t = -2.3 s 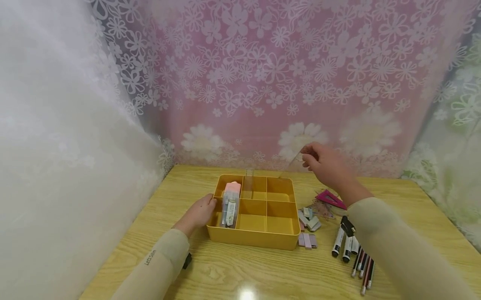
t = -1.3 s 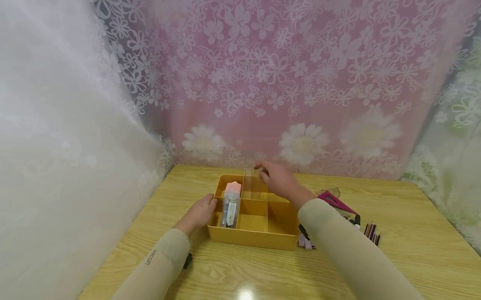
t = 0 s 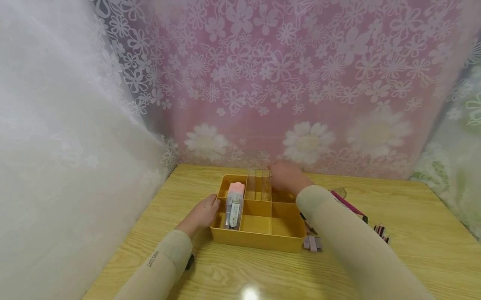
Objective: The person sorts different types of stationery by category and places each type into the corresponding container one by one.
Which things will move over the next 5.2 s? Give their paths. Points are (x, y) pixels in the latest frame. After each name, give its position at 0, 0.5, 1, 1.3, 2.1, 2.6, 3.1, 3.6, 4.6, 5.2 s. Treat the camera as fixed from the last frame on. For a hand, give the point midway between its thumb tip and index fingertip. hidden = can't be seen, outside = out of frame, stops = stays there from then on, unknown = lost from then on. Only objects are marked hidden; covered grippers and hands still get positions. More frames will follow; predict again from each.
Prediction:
magenta set square: (346, 203) (346, 203) (346, 203) (346, 203) (338, 200) (340, 197) (339, 189) (341, 189) (296, 174) (266, 182)
right hand: (273, 172) (293, 169) (320, 178) (336, 188) (353, 206) (355, 206) (359, 197) (353, 182) (308, 159) (273, 166)

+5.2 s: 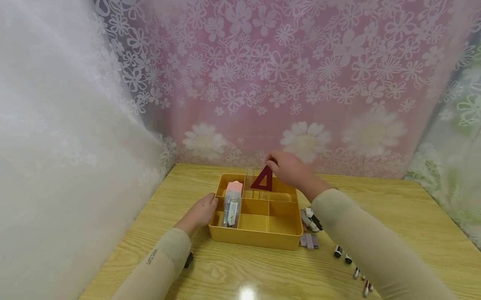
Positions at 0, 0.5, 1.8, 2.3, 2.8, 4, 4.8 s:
magenta set square: (264, 180) (259, 189) (263, 191) stops
right hand: (271, 164) (263, 177) (285, 176) (310, 178) (329, 189) (330, 204) (330, 204)

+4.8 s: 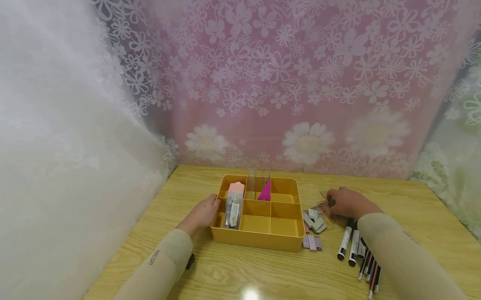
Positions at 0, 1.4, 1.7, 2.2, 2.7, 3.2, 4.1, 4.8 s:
tinted clear protractor: hidden hidden (336, 198) (334, 204) (341, 208) (331, 190) (270, 176) (255, 184)

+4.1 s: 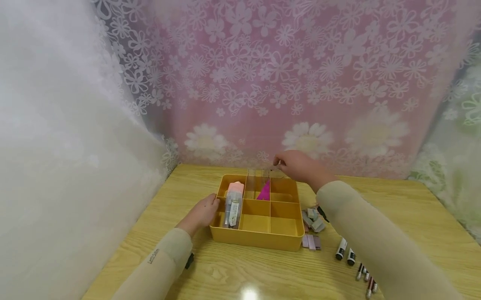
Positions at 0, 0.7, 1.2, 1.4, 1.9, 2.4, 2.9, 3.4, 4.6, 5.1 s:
tinted clear protractor: (269, 176) (255, 184) (255, 186) stops
clear protractor: (335, 196) (335, 196) (335, 196) (335, 196) (335, 196) (335, 196) (335, 196) (333, 197) (339, 202) (332, 185)
right hand: (281, 166) (262, 173) (265, 172) (267, 171) (280, 172) (313, 179) (335, 187) (335, 200) (348, 200) (339, 179)

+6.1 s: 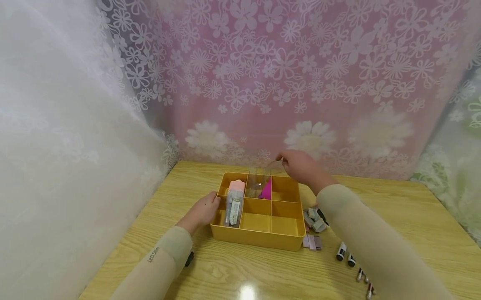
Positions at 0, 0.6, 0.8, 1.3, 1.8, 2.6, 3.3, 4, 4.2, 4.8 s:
clear protractor: (274, 167) (257, 178) (256, 179) (256, 184) stops
clear pinkish set square: (326, 207) (326, 207) (326, 207) (326, 207) (326, 207) (326, 207) (325, 206) (325, 204) (329, 195) (329, 171)
right hand: (283, 161) (264, 166) (262, 166) (262, 168) (271, 165) (310, 186) (328, 211) (330, 205) (332, 195) (336, 171)

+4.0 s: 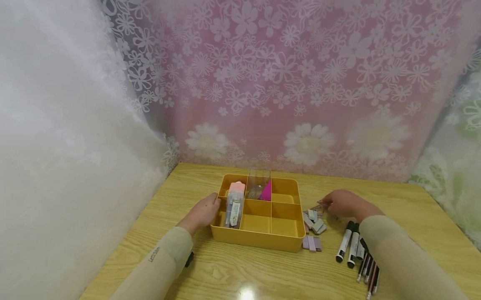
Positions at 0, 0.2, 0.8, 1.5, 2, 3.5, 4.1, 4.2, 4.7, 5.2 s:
clear pinkish set square: (325, 206) (328, 197) (328, 173) (288, 171) (267, 180) (259, 192) stops
right hand: (329, 206) (331, 197) (335, 172) (294, 169) (275, 175) (328, 196) (327, 208) (326, 210) (326, 211) (333, 213)

